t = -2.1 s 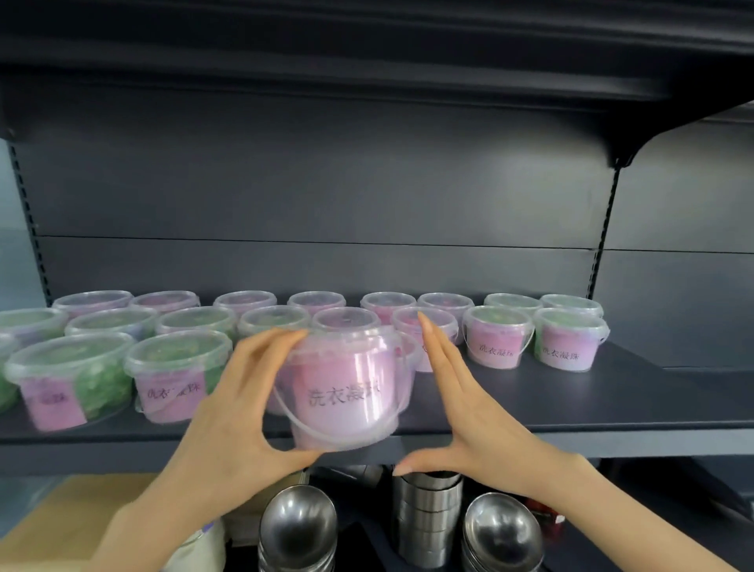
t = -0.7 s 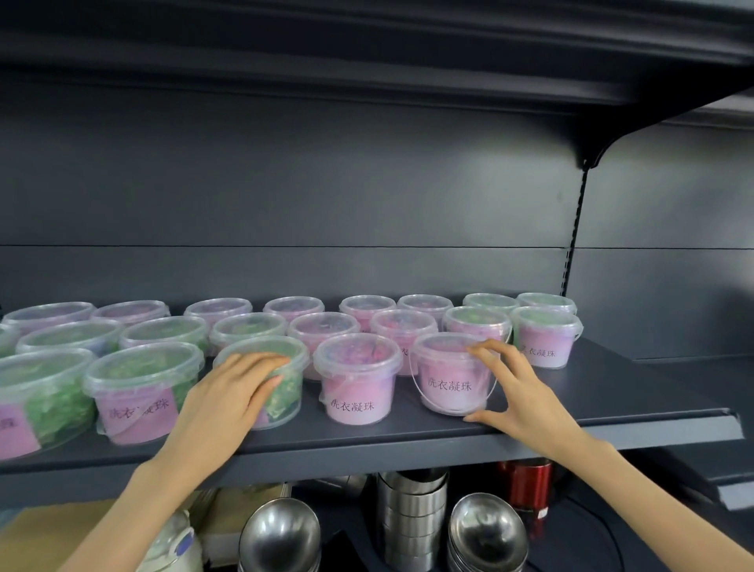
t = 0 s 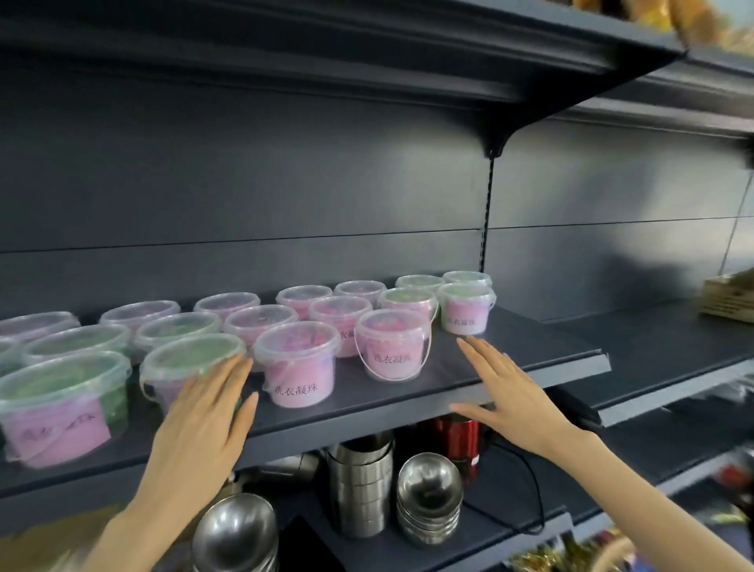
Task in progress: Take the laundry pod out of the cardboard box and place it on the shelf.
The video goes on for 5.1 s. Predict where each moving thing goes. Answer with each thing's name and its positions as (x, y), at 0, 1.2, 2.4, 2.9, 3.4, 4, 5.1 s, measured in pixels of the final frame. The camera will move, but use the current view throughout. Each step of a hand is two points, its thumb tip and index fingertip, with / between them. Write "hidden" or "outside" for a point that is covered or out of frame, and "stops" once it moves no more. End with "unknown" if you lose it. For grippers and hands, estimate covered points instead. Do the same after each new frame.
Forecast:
left hand: (256, 391)/(243, 367) outside outside outside outside outside outside/(657, 571)
right hand: (452, 407)/(460, 334) outside outside outside outside outside outside

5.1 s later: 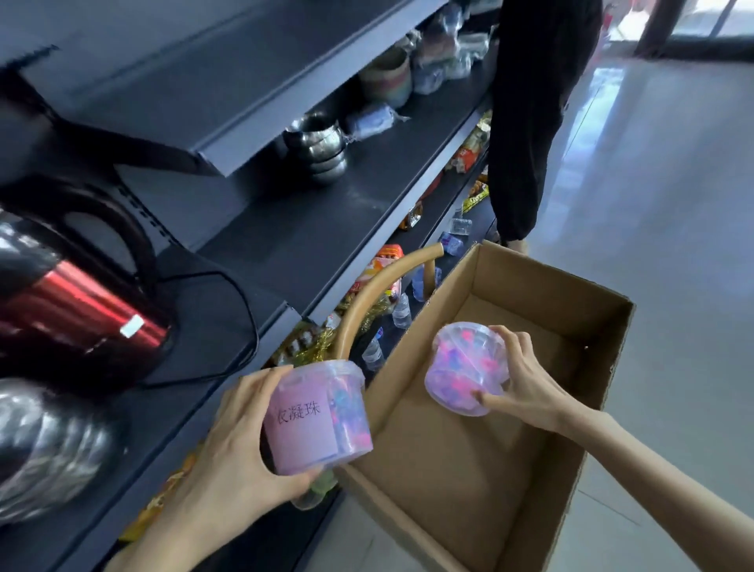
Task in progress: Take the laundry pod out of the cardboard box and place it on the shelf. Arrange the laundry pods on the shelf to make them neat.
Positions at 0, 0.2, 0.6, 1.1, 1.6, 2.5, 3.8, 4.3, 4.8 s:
pink and blue laundry pod tub: (318, 416) (213, 395) outside hidden hidden hidden outside outside outside
pink and blue laundry pod tub: (467, 368) (431, 332) (264, 195) hidden hidden outside stops
left hand: (321, 489)/(307, 368) (207, 491)/(178, 318) outside unknown
right hand: (467, 394)/(485, 327) (434, 363)/(456, 280) (265, 253)/(323, 116) unknown

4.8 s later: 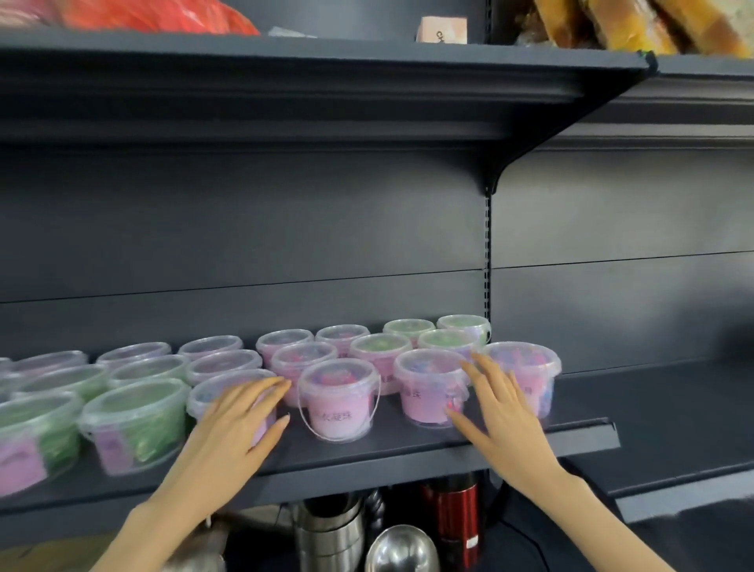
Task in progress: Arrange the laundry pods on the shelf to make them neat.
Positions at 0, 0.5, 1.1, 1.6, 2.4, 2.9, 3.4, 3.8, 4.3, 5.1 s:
left hand: (290, 408)/(288, 388) outside outside outside outside outside outside outside outside outside
right hand: (448, 405)/(458, 357) (109, 469)/(191, 399) outside outside outside outside outside outside outside outside

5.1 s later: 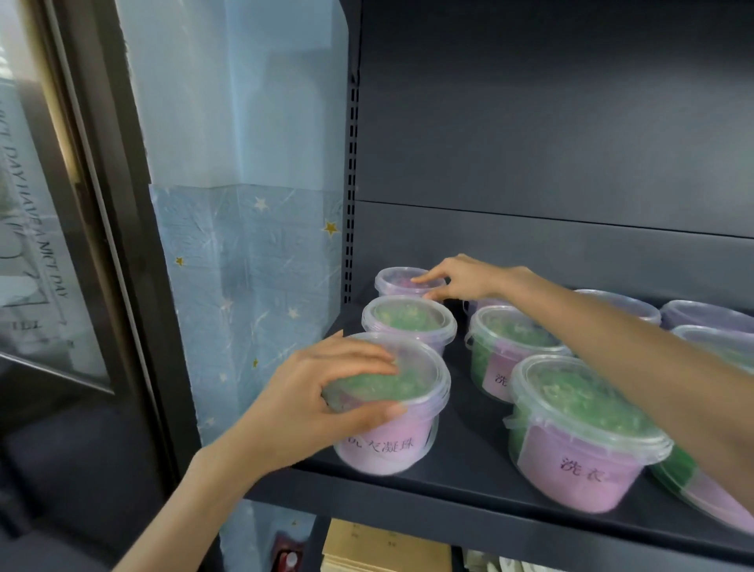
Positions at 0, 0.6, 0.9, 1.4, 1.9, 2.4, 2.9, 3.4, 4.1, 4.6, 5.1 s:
green laundry pod tub: (386, 403) (412, 410) (406, 408) (409, 408) (413, 407) (408, 399) stops
green laundry pod tub: (583, 433) (583, 433) (583, 433) (566, 433) (540, 436) stops
green laundry pod tub: (509, 350) (509, 350) (509, 350) (509, 350) (509, 350) (515, 335) (505, 333) stops
pink laundry pod tub: (498, 294) (498, 294) (498, 294) (498, 294) (498, 294) (498, 294) (498, 294) (500, 295) (486, 294) stops
left hand: (404, 400)/(402, 372) (433, 385)/(429, 355) (405, 399)/(409, 381) (415, 405)/(415, 386) (420, 406)/(417, 385) (368, 302)/(380, 294) (388, 321)/(411, 315) (519, 408)/(517, 361) (534, 431)/(538, 407) (407, 263)/(406, 261) (389, 289)/(395, 296)
right hand: (419, 297)/(411, 279) (478, 293)/(467, 273) (576, 362)/(546, 348) (572, 468)/(548, 389) (563, 416)/(518, 367) (503, 339)/(498, 319) (488, 340)/(477, 318) (502, 289)/(500, 283) (470, 298)/(484, 292) (479, 291)/(496, 279) (474, 290)/(492, 283)

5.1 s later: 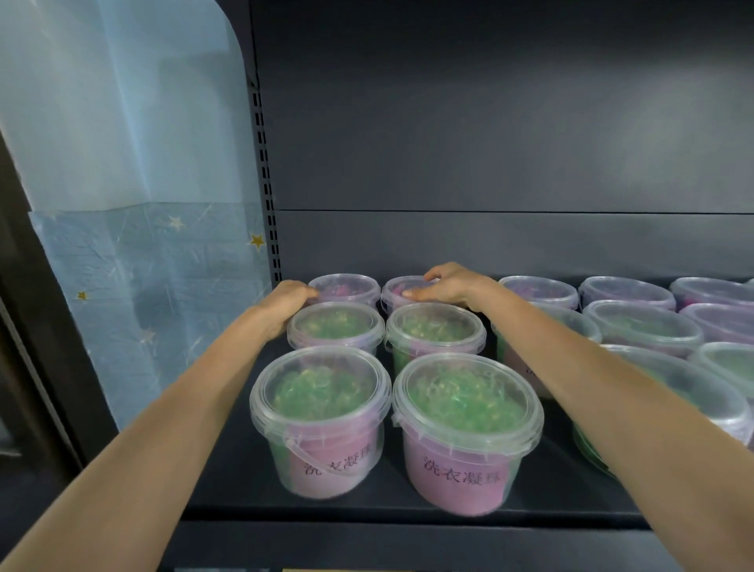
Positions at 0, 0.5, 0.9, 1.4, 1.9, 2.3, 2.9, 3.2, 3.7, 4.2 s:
green laundry pod tub: (465, 432) (465, 432) (450, 426) (451, 422) (467, 424) (470, 427) (473, 428) stops
green laundry pod tub: (660, 407) (660, 407) (660, 407) (660, 407) (676, 430) (628, 429) (600, 423) stops
green laundry pod tub: (542, 344) (542, 344) (542, 344) (542, 344) (542, 344) (542, 344) (542, 344) (558, 333) (534, 330) (534, 330)
left hand: (317, 300)/(324, 306) (306, 341)/(329, 323) (323, 427)/(350, 398) (352, 438)/(374, 392) (501, 443)/(483, 406) (508, 446)/(483, 402) (524, 430)/(497, 400) (526, 425)/(494, 397) (564, 383)/(518, 334) (504, 362)/(469, 320)
right hand: (402, 290)/(422, 281) (431, 343)/(418, 322) (430, 452)/(426, 401) (429, 450)/(425, 395) (718, 432)/(654, 367) (664, 486)/(617, 399) (587, 314)/(560, 296) (520, 336)/(518, 341) (527, 279)/(513, 282) (514, 298)/(517, 294)

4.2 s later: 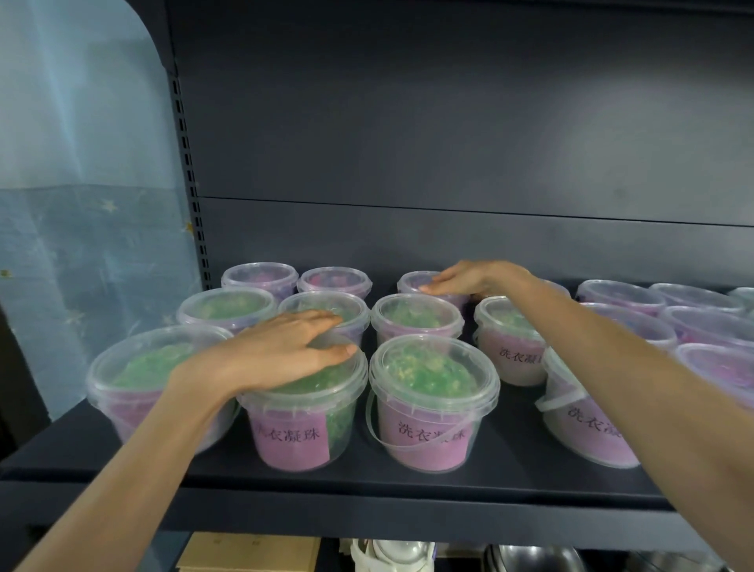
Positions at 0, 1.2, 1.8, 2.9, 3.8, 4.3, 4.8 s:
green laundry pod tub: (431, 401) (431, 401) (424, 408) (460, 409) (438, 383) stops
green laundry pod tub: (593, 415) (593, 415) (593, 415) (615, 403) (575, 412) (569, 412) (561, 410)
green laundry pod tub: (512, 342) (512, 342) (512, 342) (512, 342) (534, 324) (515, 324) (523, 325)
pink laundry pod tub: (430, 287) (406, 285) stops
left hand: (358, 346)/(347, 308) (338, 301)/(337, 287) (329, 368)/(323, 372) (515, 415)/(483, 392) (592, 420)/(556, 382) (603, 426)/(560, 394) (613, 410)/(575, 368)
right hand: (414, 291)/(429, 288) (382, 228)/(388, 224) (415, 426)/(414, 382) (612, 427)/(582, 356) (554, 321)/(534, 313) (518, 327)/(499, 314) (525, 312)/(503, 311)

